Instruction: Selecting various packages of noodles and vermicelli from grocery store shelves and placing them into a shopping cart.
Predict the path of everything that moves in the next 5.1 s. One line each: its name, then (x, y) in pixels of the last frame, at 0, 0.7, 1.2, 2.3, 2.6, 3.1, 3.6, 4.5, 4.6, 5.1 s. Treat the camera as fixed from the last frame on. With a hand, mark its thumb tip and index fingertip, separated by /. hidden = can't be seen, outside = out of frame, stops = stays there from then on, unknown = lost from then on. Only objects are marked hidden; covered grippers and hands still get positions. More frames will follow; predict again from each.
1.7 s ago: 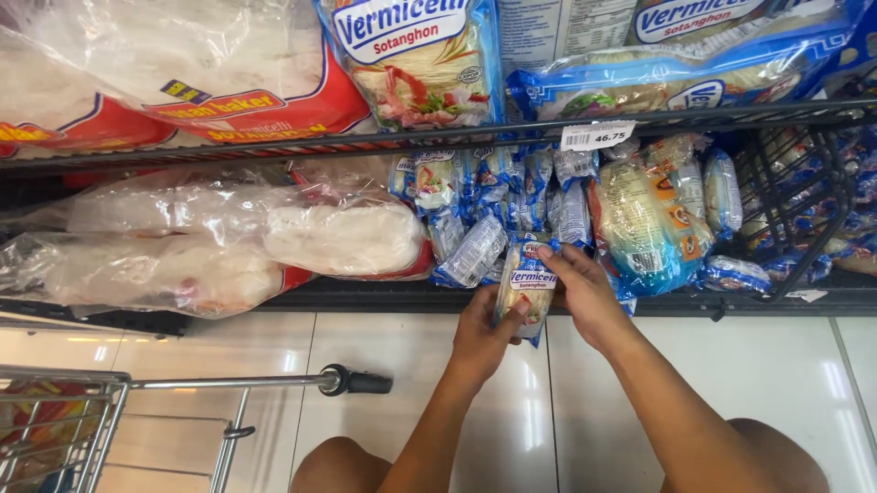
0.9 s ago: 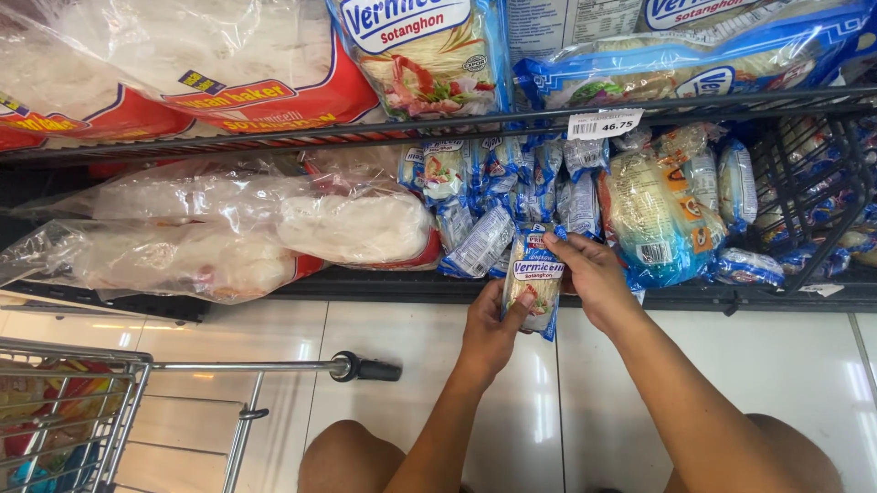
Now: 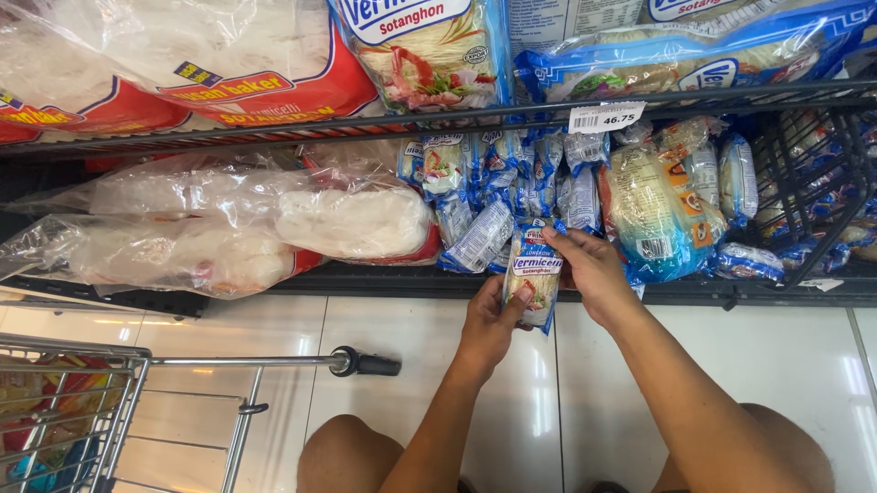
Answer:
small blue vermicelli packet: (534, 275) (539, 280) (537, 281) (504, 280) (523, 258) (533, 233) (492, 203) stops
left hand: (527, 289)/(526, 282) (536, 297)/(528, 285) (533, 299)/(525, 286) (493, 294)/(501, 288) (487, 285)/(493, 269) (480, 300)/(484, 288) (423, 232)/(422, 217) (117, 34)/outside (54, 30)/outside outside
right hand: (550, 232)/(540, 241) (541, 246)/(537, 239) (535, 246)/(532, 240) (520, 301)/(520, 276) (535, 274)/(538, 248) (538, 252)/(548, 219) (428, 222)/(421, 196) outside outside outside

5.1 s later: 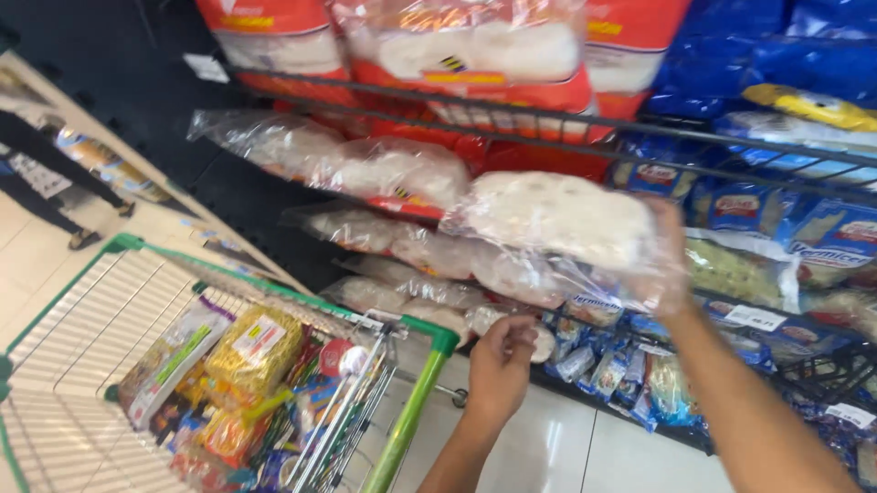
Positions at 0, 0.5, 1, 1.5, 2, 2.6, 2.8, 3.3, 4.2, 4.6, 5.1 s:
large red Susan Baker sotanghon bag: (562, 230) (583, 247) (373, 335) (244, 357) (228, 375) (289, 390) (289, 384) (253, 392) stops
left hand: (526, 341)/(531, 323) (456, 356)/(413, 316) (239, 417)/(146, 375) (115, 343)/(121, 338) (145, 356)/(154, 362) (250, 376)/(241, 380) (261, 372)/(253, 367) (279, 344)/(285, 328) (544, 428)/(550, 417) (521, 392)/(545, 399) (581, 434)/(599, 395)
right hand: (600, 253)/(637, 208) (678, 289)/(692, 246) (504, 331)/(502, 298) (346, 338)/(341, 341) (308, 337)/(306, 345) (330, 360)/(367, 333) (325, 351)/(356, 320) (311, 373)/(315, 346) (588, 427)/(561, 412) (613, 414)/(571, 401) (613, 385)/(563, 358)

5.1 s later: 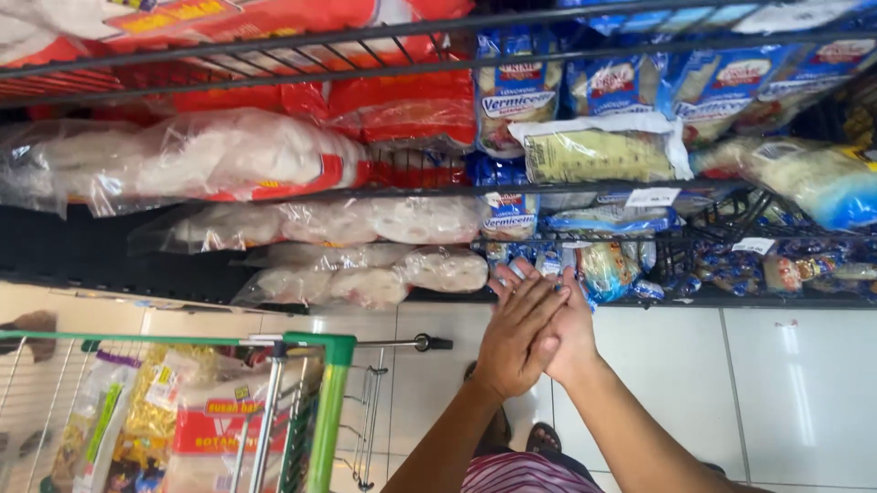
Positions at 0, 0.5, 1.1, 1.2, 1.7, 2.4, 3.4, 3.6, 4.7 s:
white-edged dolphin noodle pack: (603, 152) (603, 152) (603, 152) (603, 152) (572, 184) (572, 197) (556, 172) (559, 161) (570, 152)
left hand: (556, 334)/(562, 290) (503, 255)/(507, 241) (526, 249)/(529, 233) (534, 247)/(537, 233) (546, 239)/(551, 230) (531, 226)/(548, 233) (548, 195)/(555, 191) (553, 201)/(552, 192) (561, 253)/(562, 200)
right hand: (572, 270)/(519, 262) (539, 269)/(527, 272) (599, 227)/(603, 199) (629, 199)/(651, 160) (623, 214)/(616, 195) (606, 268)/(590, 254) (617, 185)/(624, 162) (616, 178)/(639, 138) (601, 219)/(607, 171)

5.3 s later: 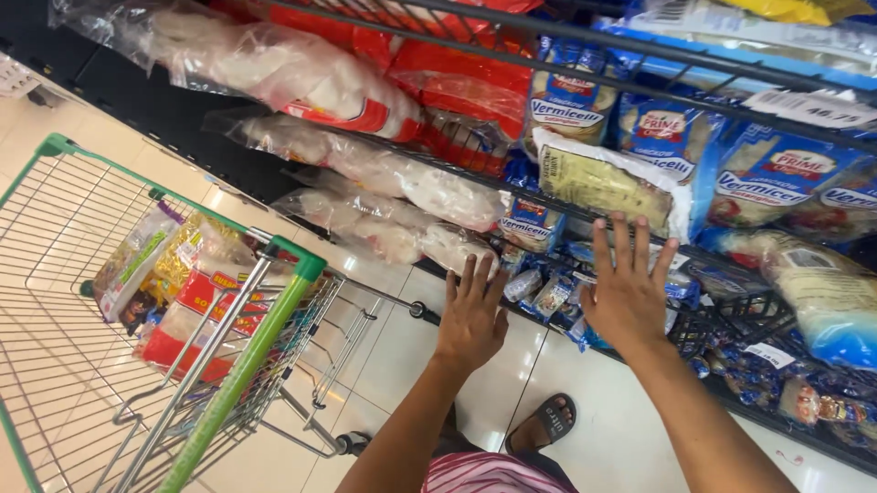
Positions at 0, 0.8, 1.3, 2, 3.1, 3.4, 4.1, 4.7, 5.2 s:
left hand: (502, 313)/(505, 270) (446, 290)/(449, 271) (460, 309)/(463, 280) (440, 287)/(477, 278) (493, 283)/(490, 234) (490, 282)/(480, 230) (492, 287)/(480, 233) (495, 294)/(483, 241) (493, 299)/(482, 246)
right hand: (583, 287)/(602, 224) (511, 289)/(525, 267) (487, 298)/(454, 282) (452, 327)/(452, 291) (529, 280)/(563, 240) (530, 285)/(571, 243) (526, 288)/(569, 248) (524, 294)/(564, 256) (518, 298)/(557, 260)

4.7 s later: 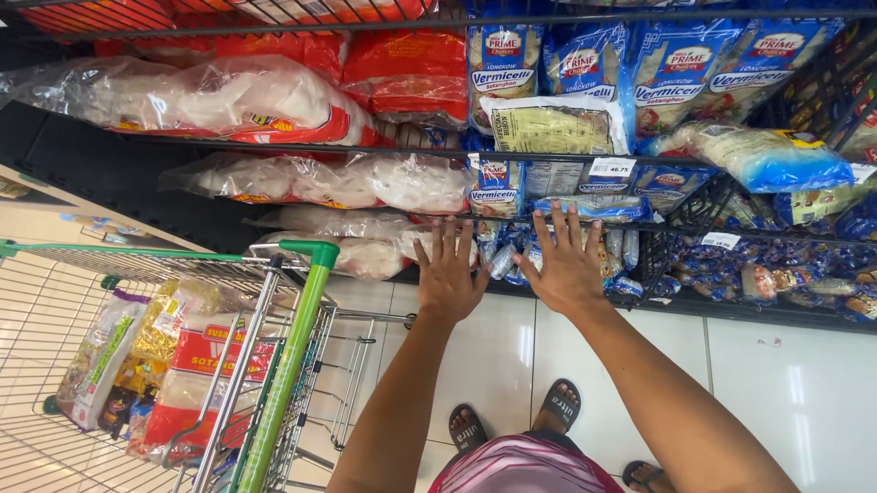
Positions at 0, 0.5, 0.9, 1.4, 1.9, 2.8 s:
left hand: (490, 265)/(464, 220) (490, 269)/(465, 224) (479, 276)/(454, 226) (368, 295)/(349, 244) (307, 346)/(261, 275) (286, 325)/(280, 306)
right hand: (516, 255)/(539, 211) (512, 260)/(535, 217) (500, 270)/(523, 228) (441, 322)/(448, 279) (340, 345)/(328, 292) (336, 350)/(305, 291)

